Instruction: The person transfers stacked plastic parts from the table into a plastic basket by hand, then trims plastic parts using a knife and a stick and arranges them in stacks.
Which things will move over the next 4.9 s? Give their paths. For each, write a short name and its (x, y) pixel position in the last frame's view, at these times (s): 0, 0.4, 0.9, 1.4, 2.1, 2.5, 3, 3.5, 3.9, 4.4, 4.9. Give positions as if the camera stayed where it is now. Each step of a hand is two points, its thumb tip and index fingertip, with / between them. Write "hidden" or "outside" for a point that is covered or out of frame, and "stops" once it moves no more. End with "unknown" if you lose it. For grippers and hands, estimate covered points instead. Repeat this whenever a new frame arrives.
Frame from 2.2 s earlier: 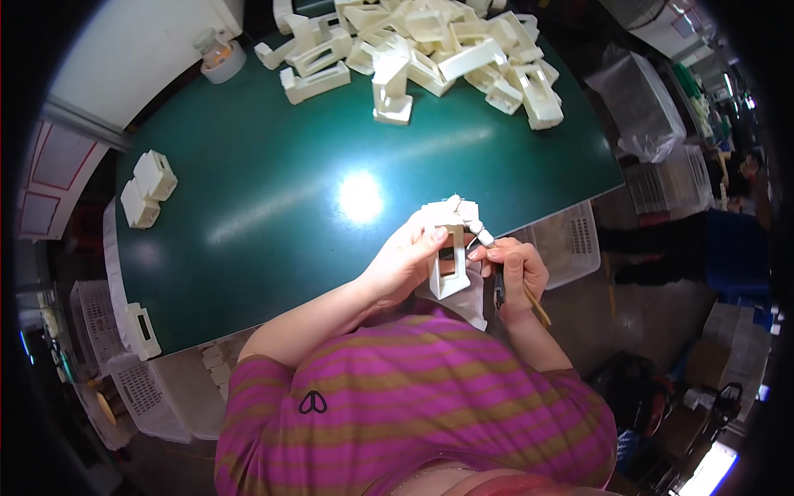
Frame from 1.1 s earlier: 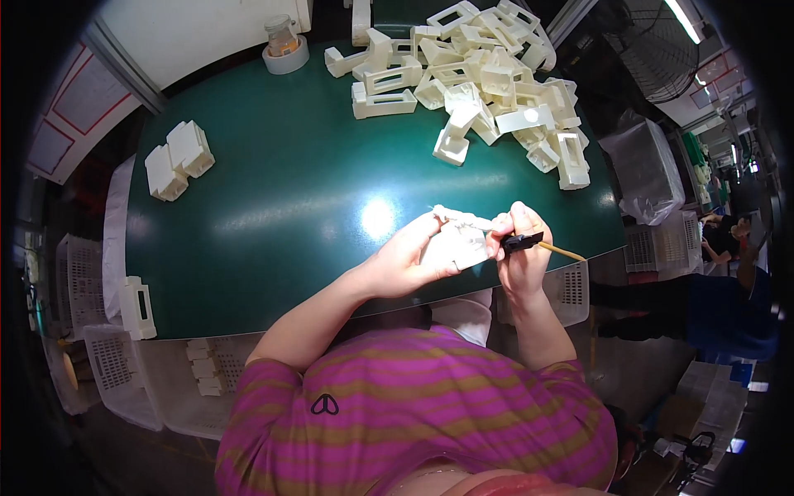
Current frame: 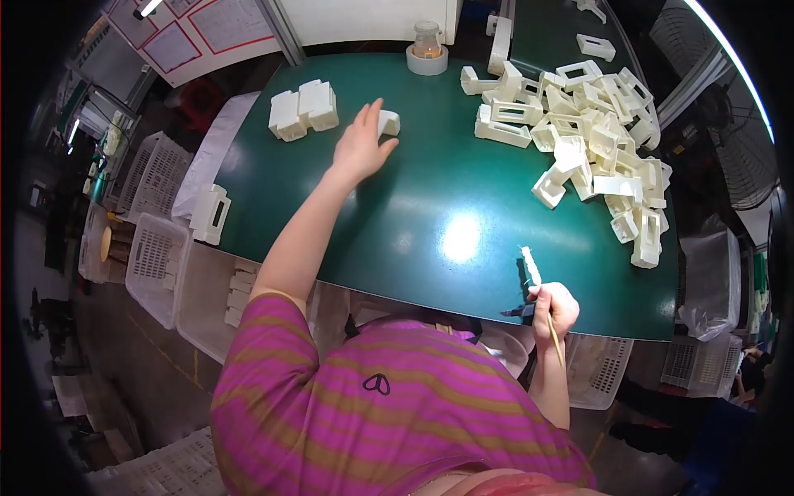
stack of white plastic parts: (303, 109) (303, 109) (296, 116) (292, 112) (272, 112) (266, 113) stops
white plastic frame part: (382, 124) (362, 95) (303, 90) (303, 90) (303, 90) (303, 90) (303, 90) (313, 89) (297, 96) stops
left hand: (391, 138)/(371, 110) (382, 117)/(374, 87) (336, 82)/(297, 76) (322, 93)/(289, 87) (292, 94)/(270, 88) (282, 97)/(264, 89) (290, 153)/(280, 134) (316, 112)/(317, 111) (297, 121)/(294, 120) (245, 115)/(239, 101) unknown

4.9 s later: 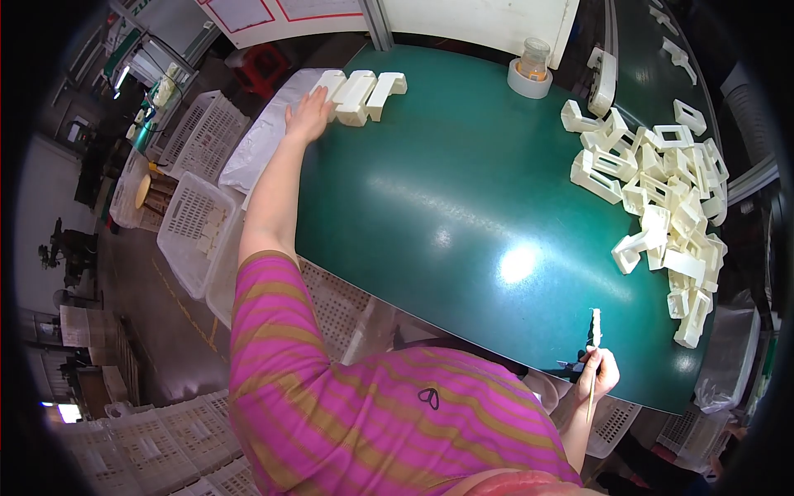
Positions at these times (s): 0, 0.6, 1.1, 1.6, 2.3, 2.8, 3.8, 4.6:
wooden stick with cloth-wrapped tip: (595, 360) (595, 359) (595, 359) (595, 359) (620, 386) (649, 450) (630, 450) (603, 460)
black trimming knife: (576, 367) (575, 367) (575, 367) (574, 367) (605, 399) (643, 455) (638, 442) (602, 439)
white plastic frame part: hidden hidden hidden hidden hidden hidden (602, 408) (585, 419)
right hand: (597, 348)/(589, 353) (597, 349)/(589, 354) (597, 349)/(589, 353) (598, 349)/(589, 354) (629, 386)/(617, 380) (657, 461)/(654, 439) (631, 441)/(644, 424) (595, 448)/(610, 441)

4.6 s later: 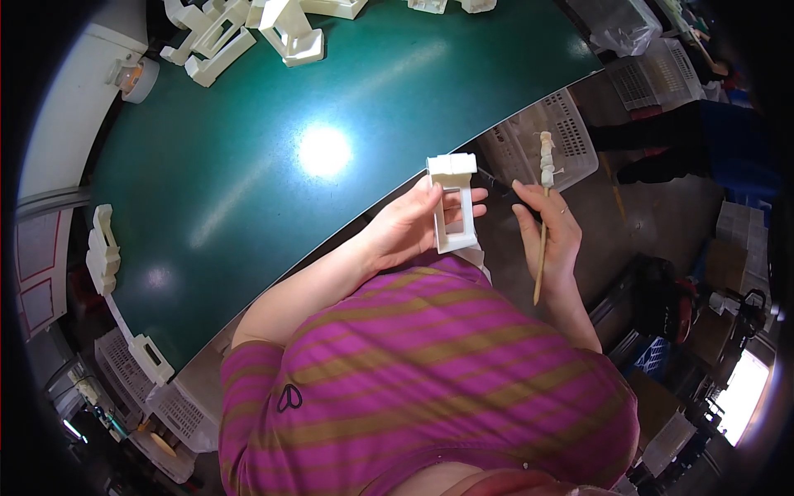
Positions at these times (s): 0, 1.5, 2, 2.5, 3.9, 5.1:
wooden stick with cloth-wrapped tip: (546, 210) (536, 193) (520, 205) (520, 210) (396, 226) (351, 176)
black trimming knife: (509, 193) (550, 207) (536, 214) (502, 213) (420, 235) (373, 184)
white plastic frame part: (453, 202) (461, 211) (451, 212) (452, 208) (306, 197) (151, 341)
left hand: (435, 175)/(466, 172) (454, 223)/(471, 187) (447, 225)/(455, 187) (447, 236)/(437, 190) (269, 186)/(302, 173) (148, 353)/(130, 341)
right hand: (518, 207)/(520, 185) (560, 181)/(538, 195) (530, 175)/(526, 204) (506, 180)/(495, 206) (404, 189)/(398, 230) (348, 144)/(351, 175)

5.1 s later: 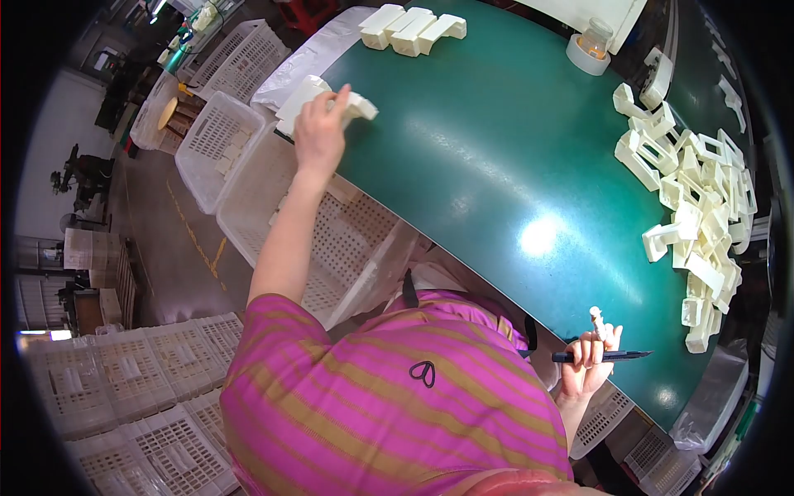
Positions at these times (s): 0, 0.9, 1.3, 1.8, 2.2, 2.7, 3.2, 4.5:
wooden stick with cloth-wrapped tip: (603, 339) (644, 288) (633, 398) (600, 439) (582, 452) (578, 454) (572, 454) (585, 432)
black trimming knife: (602, 356) (636, 276) (644, 388) (594, 432) (589, 425) (580, 426) (580, 426) (585, 436)
white plastic frame part: (344, 114) (323, 116) stops
white plastic frame part: (670, 233) (656, 253) (628, 303) (576, 411) (567, 404) (566, 407) stops
left hand: (341, 117)/(353, 91) (579, 257)/(598, 240) (615, 335)/(643, 299) (591, 406)/(582, 409) (585, 391)/(579, 404) (576, 407)/(577, 405) (565, 409)/(575, 405) (545, 414)/(568, 403)
right hand: (619, 327)/(609, 343) (639, 286)/(647, 283) (637, 376)/(640, 369) (586, 420)/(606, 412) (579, 437)/(597, 428) (571, 434)/(584, 433) (572, 436)/(583, 435) (601, 427)/(583, 429)

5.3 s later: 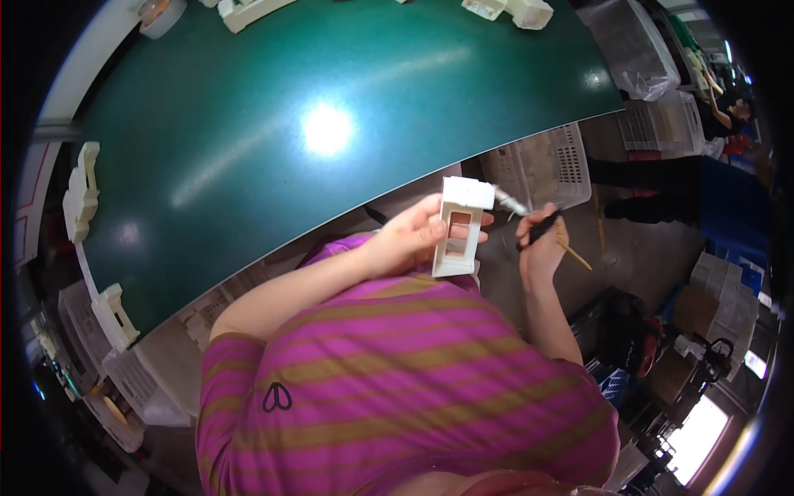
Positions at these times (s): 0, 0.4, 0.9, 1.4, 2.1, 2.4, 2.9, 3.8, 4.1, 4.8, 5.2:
wooden stick with cloth-wrapped tip: (541, 228) (503, 213) (407, 219) (417, 176) (390, 163) (377, 166) (351, 170) (353, 85) outside (550, 215) (551, 223)
black trimming knife: (540, 228) (536, 239) (435, 230) (434, 186) (416, 174) (402, 174) (375, 178) (347, 110) outside (540, 203) (519, 209)
white plastic frame part: (462, 226) (353, 164) (298, 173) (174, 175) (133, 265) (133, 290) (134, 283) (128, 313) stops
white plastic frame part: hidden hidden hidden hidden hidden hidden hidden hidden outside (459, 214) (464, 218)
left hand: (446, 220)/(471, 198) (342, 142)/(381, 121) (261, 157)/(302, 131) (138, 206)/(140, 181) (122, 288)/(103, 271) (144, 294)/(130, 295) (128, 323)/(121, 318) (130, 327)/(112, 327) (150, 253)/(139, 237) (454, 201)/(476, 195) (456, 201)/(473, 197)
right hand: (552, 206)/(534, 218) (545, 201)/(512, 224) (426, 185)/(410, 225) (423, 137)/(426, 173) (402, 126)/(395, 160) (386, 127)/(383, 163) (356, 132)/(352, 167) (335, 95)/(328, 95) outside (517, 215)/(530, 176) (521, 220)/(526, 202)

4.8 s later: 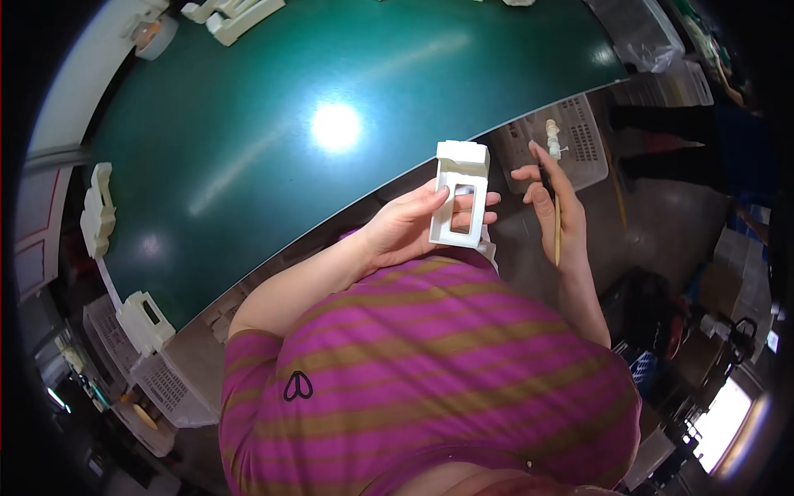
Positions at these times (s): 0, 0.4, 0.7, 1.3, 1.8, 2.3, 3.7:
wooden stick with cloth-wrapped tip: (556, 190) (559, 199) (553, 209) (547, 186) (512, 208) (502, 170) (447, 181)
black trimming knife: (545, 177) (525, 186) (515, 197) (546, 200) (514, 237) (541, 176) (473, 219)
white plastic frame part: (460, 195) (467, 199) (465, 207) (452, 203) (440, 190) (407, 188) (359, 169)
left hand: (451, 182)/(478, 175) (455, 182)/(477, 177) (462, 196)/(476, 179) (443, 197)/(461, 172) (432, 200)/(448, 155) (397, 216)/(405, 153) (373, 205)/(342, 148)
right hand: (522, 192)/(531, 151) (528, 197)/(531, 179) (517, 208)/(526, 190) (569, 180)/(528, 158) (546, 209)/(518, 207) (527, 134)/(519, 176) (496, 154)/(467, 184)

